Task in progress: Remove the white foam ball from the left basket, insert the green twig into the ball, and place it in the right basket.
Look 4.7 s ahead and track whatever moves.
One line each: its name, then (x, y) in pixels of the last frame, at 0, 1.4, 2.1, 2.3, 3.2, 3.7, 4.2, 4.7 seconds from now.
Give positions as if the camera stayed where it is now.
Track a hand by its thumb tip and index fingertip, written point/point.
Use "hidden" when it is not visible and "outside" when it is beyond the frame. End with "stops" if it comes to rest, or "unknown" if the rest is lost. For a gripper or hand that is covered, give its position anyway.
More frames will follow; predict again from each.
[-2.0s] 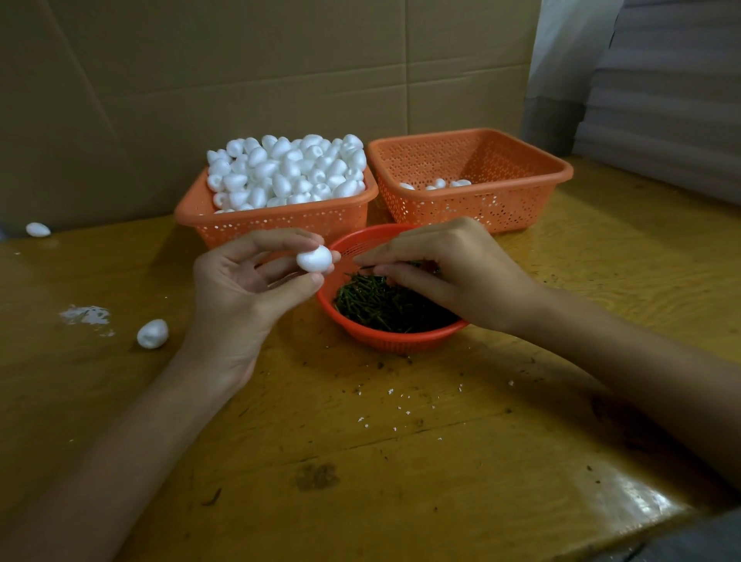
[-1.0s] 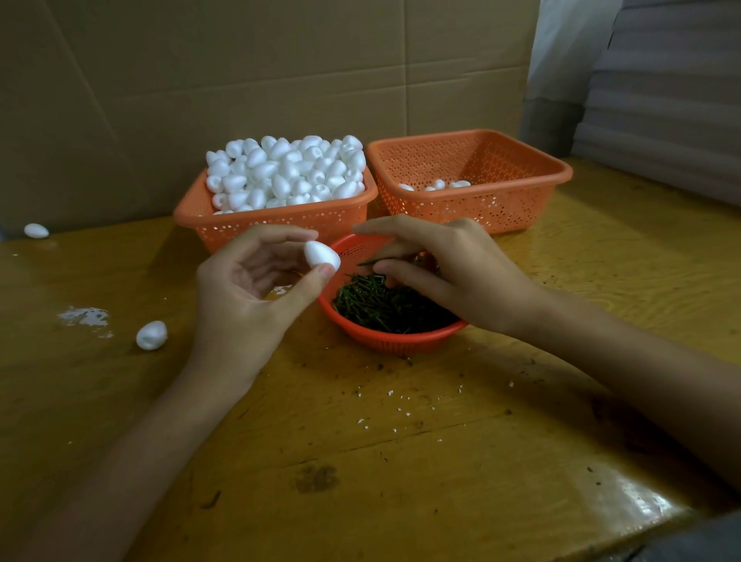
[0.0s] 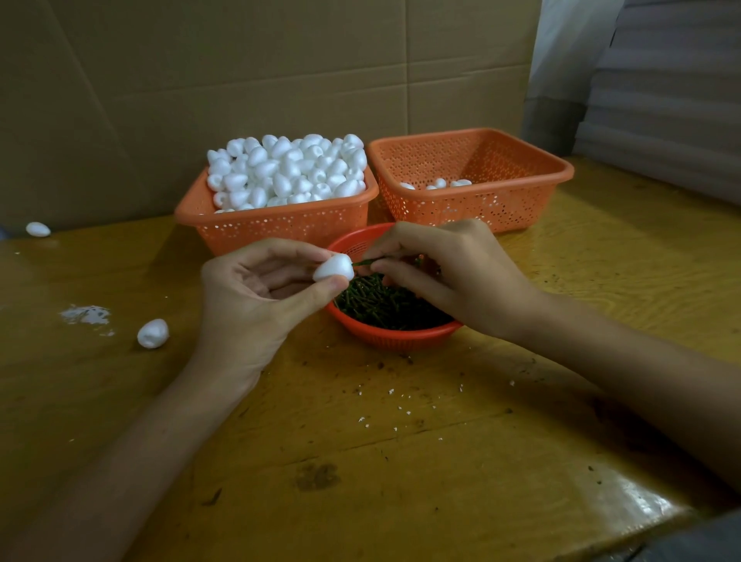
white foam ball: (335, 269) (347, 276) (365, 281) (366, 273) (500, 155) hidden hidden hidden
white foam ball: (153, 334) (153, 334) (153, 334) (153, 334) (153, 334) (214, 301) (258, 278) (291, 264)
green twig: (364, 263) (370, 274) hidden hidden (516, 158) hidden hidden hidden
left hand: (345, 283)/(328, 255) (360, 290)/(343, 255) (373, 297)/(353, 268) (374, 294)/(349, 257) (288, 243)/(285, 258) (215, 297)/(157, 275) (287, 291)/(284, 271) (321, 272)/(296, 247)
right hand: (382, 261)/(373, 251) (372, 284)/(376, 274) (378, 301)/(378, 291) (379, 289)/(379, 281) (514, 157)/(523, 150) (515, 158)/(518, 162) (511, 161)/(515, 178) (505, 159)/(511, 163)

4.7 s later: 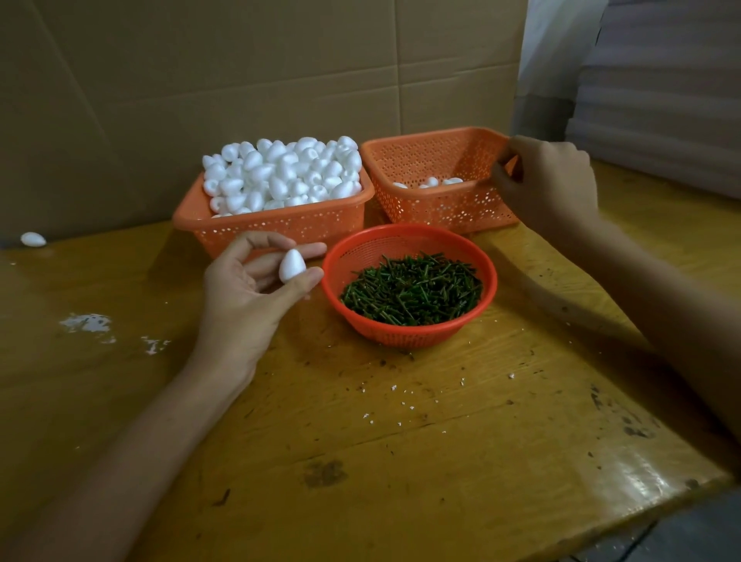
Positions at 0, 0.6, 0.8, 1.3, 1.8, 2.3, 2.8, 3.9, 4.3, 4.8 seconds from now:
white foam ball: (292, 265) (302, 255) (309, 255) (314, 260) (323, 267) (329, 269) (336, 274) (322, 263) stops
left hand: (321, 272)/(295, 248) (323, 265)/(304, 235) (323, 262)/(309, 233) (326, 273)/(314, 246) (339, 284)/(308, 246) (338, 290)/(323, 260) (345, 295)/(342, 261) (326, 274)/(321, 247) (321, 264)/(319, 239) (325, 261)/(314, 242)
right hand: (498, 157)/(503, 160) (458, 176)/(462, 178) (422, 214)/(425, 217) (403, 273)/(405, 275) (400, 274)/(404, 275) (402, 274)/(403, 275) (401, 275)/(403, 276) (408, 298)/(393, 286) (407, 289)/(397, 276) (407, 272)/(396, 258)

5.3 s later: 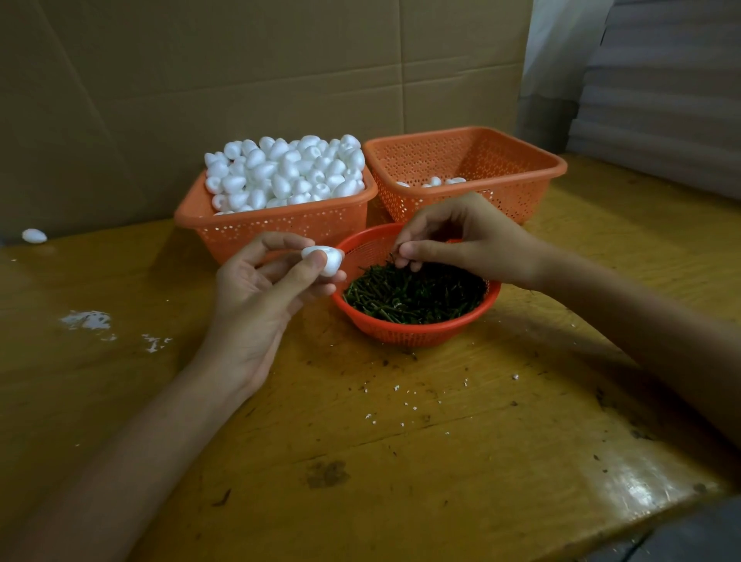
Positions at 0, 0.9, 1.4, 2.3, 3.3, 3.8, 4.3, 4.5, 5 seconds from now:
white foam ball: (323, 260) (334, 266) (339, 270) (349, 275) (353, 271) (360, 277) (367, 284) stops
green twig: (395, 254) (368, 261) (366, 271) (372, 271) hidden hidden hidden hidden hidden
left hand: (320, 253)/(312, 243) (332, 268)/(323, 248) (347, 275)/(334, 254) (351, 287)/(345, 257) (352, 281)/(344, 253) (361, 294)/(354, 260) (381, 300)/(366, 266) (382, 301)/(367, 268) (378, 302)/(370, 273)
right hand: (407, 252)/(399, 250) (387, 264)/(375, 254) (376, 279)/(389, 258) (377, 278)/(416, 256) (368, 293)/(375, 294) (373, 292)/(374, 290) (374, 307)/(378, 311) (374, 308)/(379, 311) (375, 287)/(374, 280)

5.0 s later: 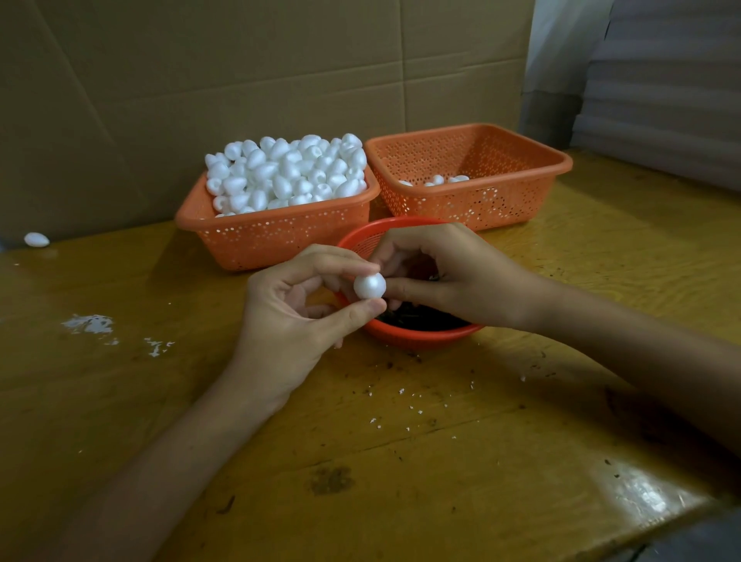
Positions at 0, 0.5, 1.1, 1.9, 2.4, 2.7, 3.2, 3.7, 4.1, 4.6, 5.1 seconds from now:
white foam ball: (369, 285) (363, 269) (517, 115) hidden hidden hidden hidden hidden hidden hidden hidden
white foam ball: hidden hidden hidden hidden hidden hidden hidden (282, 178) (332, 245) (327, 248) (326, 262)
left hand: (382, 305)/(374, 275) (367, 281)/(351, 254) (347, 278)/(355, 258) (355, 282)/(360, 265) (346, 267)/(338, 254) (259, 172)/(266, 150) (293, 190)/(297, 192) (286, 189)/(272, 160) (342, 262)/(337, 230) (334, 265)/(329, 227) (331, 280)/(328, 250)
right hand: (379, 289)/(378, 282) (379, 293)/(380, 282) (529, 127)/(533, 126) (402, 249)/(389, 247) (411, 320)/(371, 302) stops

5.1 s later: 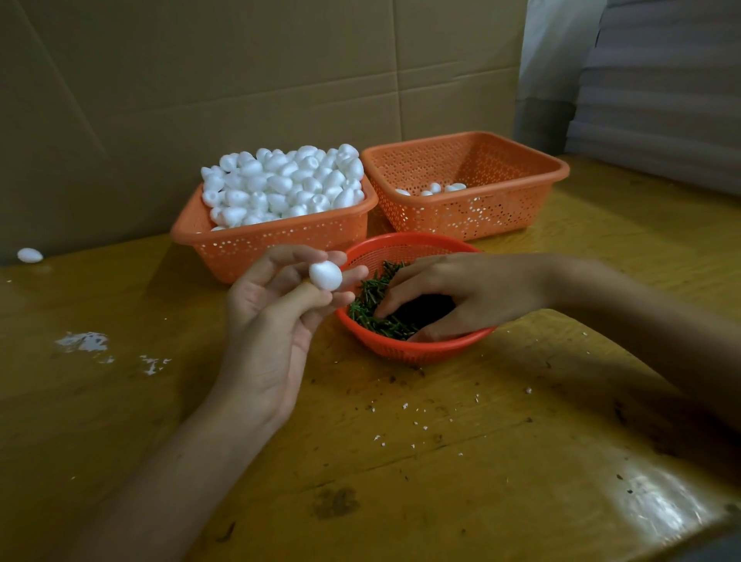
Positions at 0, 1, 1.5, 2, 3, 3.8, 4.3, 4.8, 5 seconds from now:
white foam ball: (325, 276) (342, 281) (352, 268) (356, 271) (342, 276) (350, 278) (351, 272) stops
left hand: (331, 293)/(327, 264) (344, 304)/(353, 258) (352, 287)/(349, 250) (359, 292)/(353, 254) (349, 299)/(338, 266) (367, 302)/(348, 253) (365, 295)/(353, 247) (365, 291)/(349, 248) (359, 289)/(350, 247)

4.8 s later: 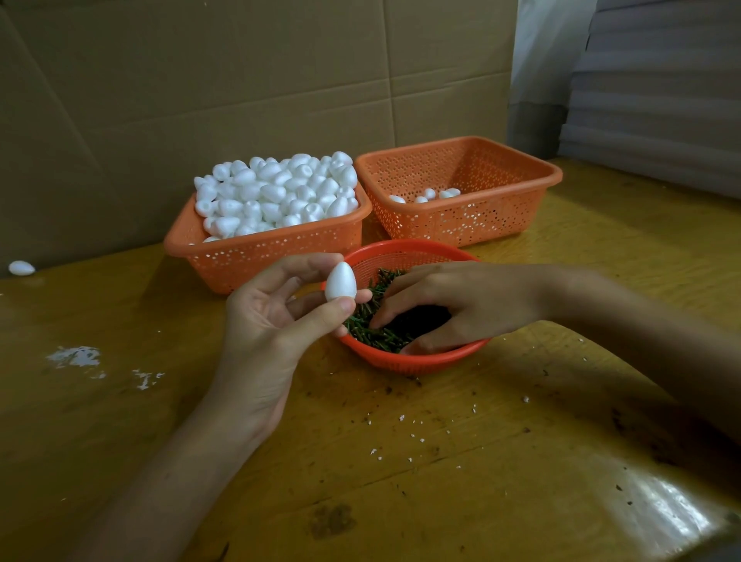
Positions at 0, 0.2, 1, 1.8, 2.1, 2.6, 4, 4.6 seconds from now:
left hand: (358, 303)/(342, 259) (352, 302)/(343, 259) (344, 302)/(324, 260) (351, 288)/(319, 260) (333, 291)/(304, 267) (345, 297)/(334, 265) (347, 300)/(332, 273) (358, 303)/(337, 276)
right hand: (401, 348)/(365, 327) (402, 350)/(367, 327) (378, 286)/(378, 286) (383, 284)/(393, 268) (383, 287)/(389, 269) (394, 284)/(389, 281) (385, 278)/(392, 267) (379, 283)/(381, 270)

